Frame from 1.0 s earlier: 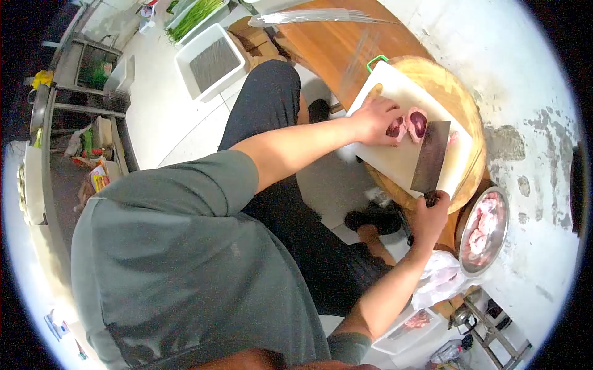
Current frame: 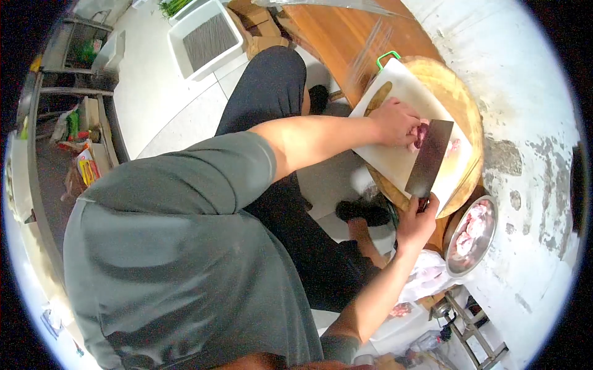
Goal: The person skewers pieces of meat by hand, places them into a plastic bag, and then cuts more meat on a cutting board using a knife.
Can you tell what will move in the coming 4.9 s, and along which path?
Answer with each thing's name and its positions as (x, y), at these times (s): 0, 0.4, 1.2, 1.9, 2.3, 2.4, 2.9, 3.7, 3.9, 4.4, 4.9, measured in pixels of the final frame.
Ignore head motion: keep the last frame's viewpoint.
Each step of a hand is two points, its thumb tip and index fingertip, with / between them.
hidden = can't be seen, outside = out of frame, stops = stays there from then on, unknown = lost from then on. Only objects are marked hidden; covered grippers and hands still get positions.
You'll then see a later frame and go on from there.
meat cleaver: (428, 164) (425, 162) (423, 155) (426, 147) (427, 141) (425, 149) (434, 170) (427, 156) (430, 149) (430, 142) (428, 151)
right hand: (417, 198)/(427, 194) (416, 196)/(424, 193) (414, 188)/(420, 189) (419, 178)/(423, 182) (421, 170)/(426, 174) (417, 178)/(422, 180) (423, 203)/(428, 205) (419, 186)/(423, 190) (423, 178)/(427, 183) (425, 170)/(429, 175) (422, 181)/(427, 186)

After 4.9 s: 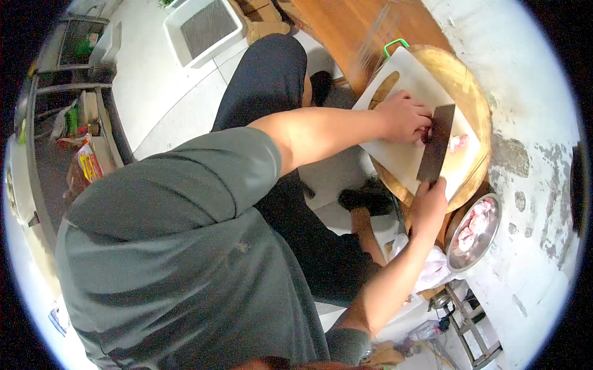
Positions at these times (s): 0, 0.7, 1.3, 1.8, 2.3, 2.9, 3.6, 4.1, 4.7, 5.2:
meat cleaver: (435, 148) (439, 159) (434, 151) (440, 154) (438, 158) (439, 155) (440, 184) (436, 164) (442, 142) (445, 170)
left hand: (420, 132)/(426, 125) (421, 137)/(431, 127) (420, 136)/(427, 126) (421, 141)/(431, 129) stops
right hand: (427, 179)/(432, 183) (427, 190)/(430, 194) (423, 182)/(426, 186) (431, 186)/(435, 188) (429, 188)/(432, 191) (430, 186)/(433, 191) (429, 217)/(431, 217) (426, 195)/(428, 198) (437, 169)/(440, 174) (430, 200)/(434, 202)

